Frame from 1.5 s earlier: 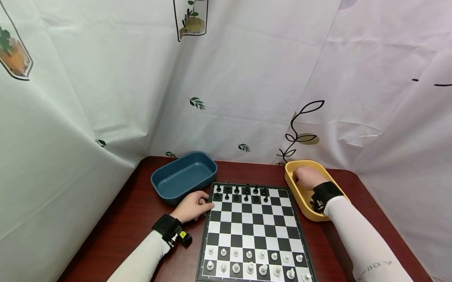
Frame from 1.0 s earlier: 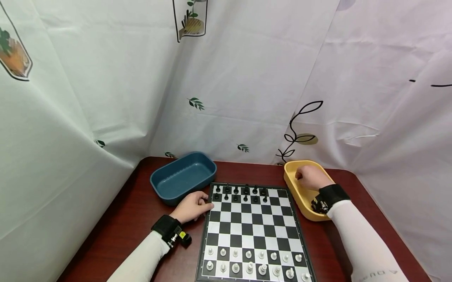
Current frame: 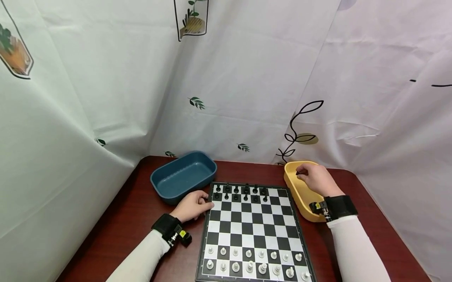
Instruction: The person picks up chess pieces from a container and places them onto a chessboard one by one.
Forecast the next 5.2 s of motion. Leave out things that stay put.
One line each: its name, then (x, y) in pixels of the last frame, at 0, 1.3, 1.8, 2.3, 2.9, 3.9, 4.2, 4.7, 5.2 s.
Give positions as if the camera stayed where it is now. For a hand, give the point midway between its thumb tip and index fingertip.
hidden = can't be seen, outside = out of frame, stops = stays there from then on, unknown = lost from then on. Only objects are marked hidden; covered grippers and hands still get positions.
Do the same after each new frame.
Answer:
black chess pawn: (300, 173) (286, 184) (277, 190) (275, 197) stops
right hand: (300, 175) (284, 184) (278, 192) (277, 198) (277, 201) (276, 200) (280, 193) (302, 184) (312, 197)

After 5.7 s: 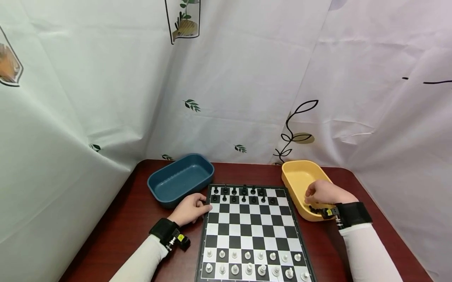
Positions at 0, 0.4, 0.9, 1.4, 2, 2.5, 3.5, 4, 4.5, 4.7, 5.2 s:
black chess rook: hidden hidden hidden hidden hidden hidden (314, 206) (317, 193) (315, 185) (312, 182) (293, 183)
right hand: (310, 203) (313, 204) (315, 209) (318, 210) (317, 210) (318, 212) (317, 208) (316, 200) (312, 189) (309, 186) (295, 184)

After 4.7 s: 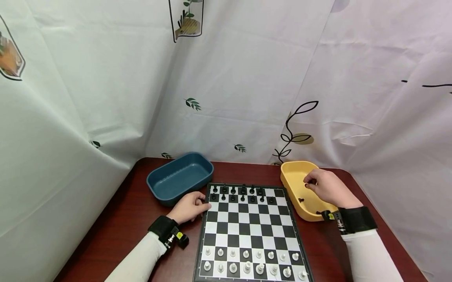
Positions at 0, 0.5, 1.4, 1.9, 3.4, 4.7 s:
black chess rook: (311, 183) (292, 183) (280, 190) stops
right hand: (308, 186) (293, 184) (282, 190) (282, 191) (307, 193) (318, 201)

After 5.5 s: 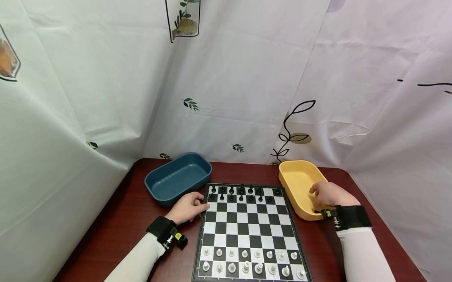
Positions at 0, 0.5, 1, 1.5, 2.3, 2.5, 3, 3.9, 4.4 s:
black chess pawn: hidden hidden hidden hidden hidden hidden hidden (308, 190) (300, 181)
right hand: (317, 200) (314, 204) (306, 203) (300, 200) (315, 198) (316, 200) (317, 200) (315, 193) (301, 182)

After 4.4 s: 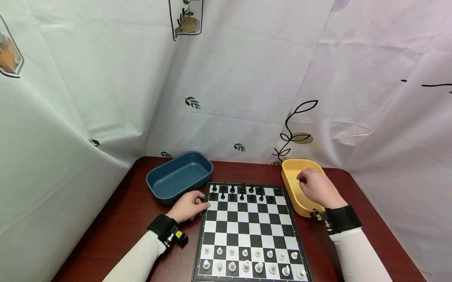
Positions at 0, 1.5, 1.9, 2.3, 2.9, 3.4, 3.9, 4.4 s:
black chess pawn: (301, 181) (281, 198) stops
right hand: (303, 182) (283, 199) (283, 200) (282, 199) (295, 188) (304, 189) (312, 198) (317, 206)

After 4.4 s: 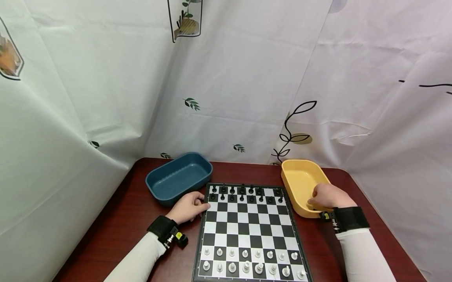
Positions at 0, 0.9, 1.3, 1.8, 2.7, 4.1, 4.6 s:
black chess knight: hidden hidden hidden (310, 204) (307, 194) (290, 178) (276, 183)

